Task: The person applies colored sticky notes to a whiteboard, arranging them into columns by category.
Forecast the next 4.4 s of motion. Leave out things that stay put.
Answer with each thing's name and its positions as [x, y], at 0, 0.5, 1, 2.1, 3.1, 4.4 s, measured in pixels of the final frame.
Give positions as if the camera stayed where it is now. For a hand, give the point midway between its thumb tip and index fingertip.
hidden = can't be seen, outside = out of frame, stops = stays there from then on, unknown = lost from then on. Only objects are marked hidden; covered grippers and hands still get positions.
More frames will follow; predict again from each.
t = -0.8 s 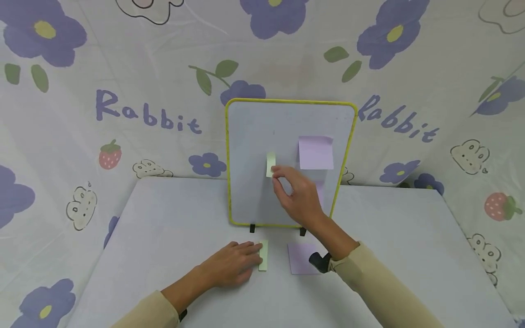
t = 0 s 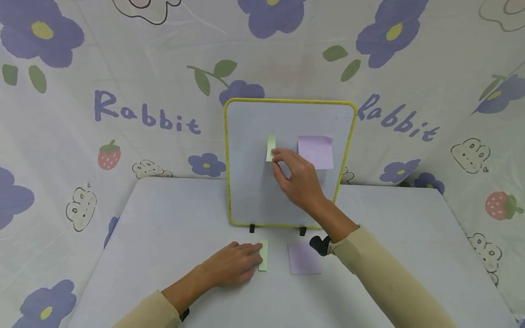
left hand: [262, 255] [265, 245] [259, 175] [270, 156] [270, 156] [269, 167]

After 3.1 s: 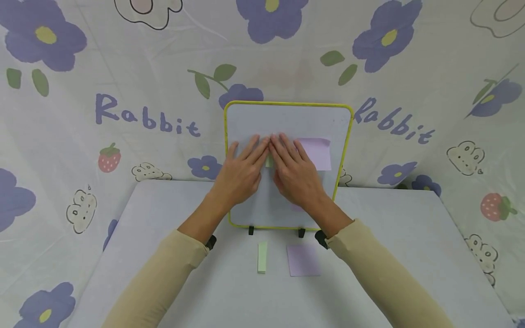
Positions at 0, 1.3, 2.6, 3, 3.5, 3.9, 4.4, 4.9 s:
left hand: [269, 159] [268, 169] [260, 246] stops
right hand: [277, 157] [276, 169] [271, 251] [270, 251] [269, 252] [268, 253] [266, 252] [268, 248]

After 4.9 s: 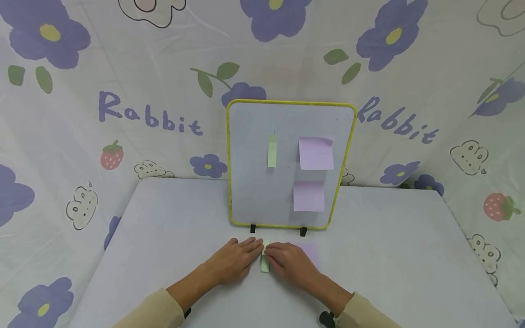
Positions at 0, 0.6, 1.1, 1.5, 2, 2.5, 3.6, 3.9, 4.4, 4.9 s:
narrow light green sticky note: [265, 249] [267, 236] [264, 214] [265, 201] [269, 187] stops
left hand: [263, 246] [265, 247] [265, 247] [265, 247] [265, 247] [264, 237] [265, 190] [265, 189] [266, 191] [268, 194]
right hand: [270, 246] [274, 230] [272, 216] [271, 207] [274, 194] [275, 193] [275, 193] [273, 196] [277, 191] unknown

